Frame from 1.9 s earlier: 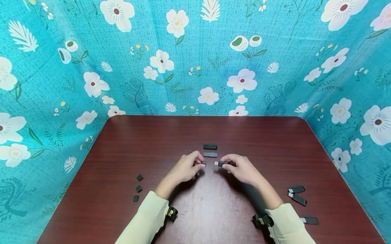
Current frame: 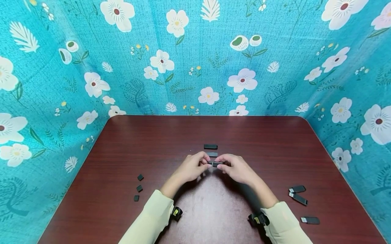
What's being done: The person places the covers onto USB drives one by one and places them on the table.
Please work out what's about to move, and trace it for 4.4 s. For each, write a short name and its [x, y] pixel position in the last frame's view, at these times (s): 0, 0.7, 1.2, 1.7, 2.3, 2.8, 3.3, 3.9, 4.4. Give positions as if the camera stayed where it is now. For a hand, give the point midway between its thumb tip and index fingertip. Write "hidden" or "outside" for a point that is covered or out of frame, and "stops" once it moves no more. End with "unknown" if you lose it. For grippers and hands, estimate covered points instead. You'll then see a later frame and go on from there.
left hand: [214, 164] [211, 163] [212, 165] [211, 165] [210, 165] [201, 161] [180, 162] [163, 165] [152, 168]
right hand: [219, 165] [215, 163] [219, 165] [219, 165] [219, 165] [226, 161] [246, 161] [262, 167] [274, 171]

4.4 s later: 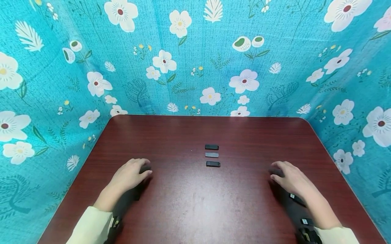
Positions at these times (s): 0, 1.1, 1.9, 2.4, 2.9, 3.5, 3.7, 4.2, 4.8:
black USB drive: [298, 191] [298, 191] [298, 191] [298, 191] [296, 186] [280, 174] [276, 173] [266, 170] [252, 169]
black USB cap: [142, 177] [142, 177] [142, 177] [142, 177] [141, 176] [153, 168] [157, 167] [165, 167] [177, 167]
left hand: [153, 168] [142, 176] [144, 179] [144, 179] [143, 176] [156, 169] [160, 168] [169, 167] [182, 169]
right hand: [275, 172] [299, 184] [304, 187] [303, 191] [302, 188] [285, 176] [281, 175] [270, 172] [256, 171]

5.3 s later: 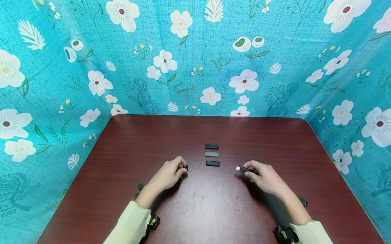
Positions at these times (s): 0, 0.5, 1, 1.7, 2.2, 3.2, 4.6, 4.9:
black USB drive: [244, 170] [236, 169] [231, 169] [223, 170] [220, 172] [216, 173] stops
black USB cap: [186, 167] [193, 168] [198, 169] [205, 171] [207, 172] stops
left hand: [189, 169] [197, 169] [202, 170] [209, 172] [211, 172] [213, 173] [212, 174] [211, 176]
right hand: [248, 172] [240, 171] [235, 171] [226, 172] [223, 173] [220, 174] stops

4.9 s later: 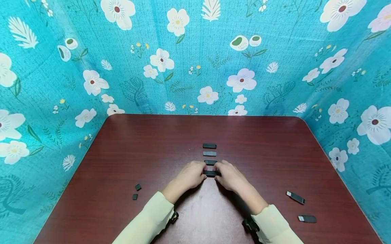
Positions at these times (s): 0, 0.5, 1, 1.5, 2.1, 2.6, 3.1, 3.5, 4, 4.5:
left hand: [209, 175] [208, 174] [207, 173] [189, 167] [171, 169] [157, 171] [146, 177] [141, 182] [139, 185] [139, 188]
right hand: [219, 176] [219, 175] [219, 173] [234, 166] [252, 170] [267, 175] [281, 183] [289, 188] [296, 195] [300, 199]

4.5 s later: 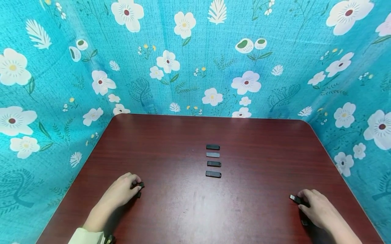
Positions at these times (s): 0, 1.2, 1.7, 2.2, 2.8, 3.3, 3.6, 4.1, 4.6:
black USB drive: [298, 200] [291, 186] [275, 181] [265, 179] [252, 178] [247, 177] [243, 177] [238, 178] [233, 180]
black USB cap: [141, 185] [149, 177] [162, 174] [172, 173] [182, 175] [187, 175] [191, 175] [196, 177] [201, 180]
left hand: [143, 186] [152, 178] [165, 175] [176, 174] [186, 176] [192, 176] [196, 177] [201, 178] [205, 181]
right hand: [304, 203] [296, 188] [278, 182] [268, 179] [256, 178] [250, 177] [246, 177] [241, 178] [235, 180]

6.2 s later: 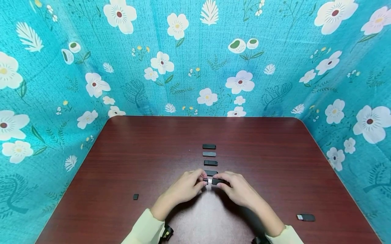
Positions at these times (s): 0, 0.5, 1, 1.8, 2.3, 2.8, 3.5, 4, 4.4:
left hand: [210, 182] [211, 182] [211, 182] [211, 185] [210, 186] [209, 185] [188, 179] [168, 182] [157, 186]
right hand: [219, 182] [219, 182] [216, 182] [217, 186] [218, 186] [219, 187] [241, 183] [257, 185] [267, 189]

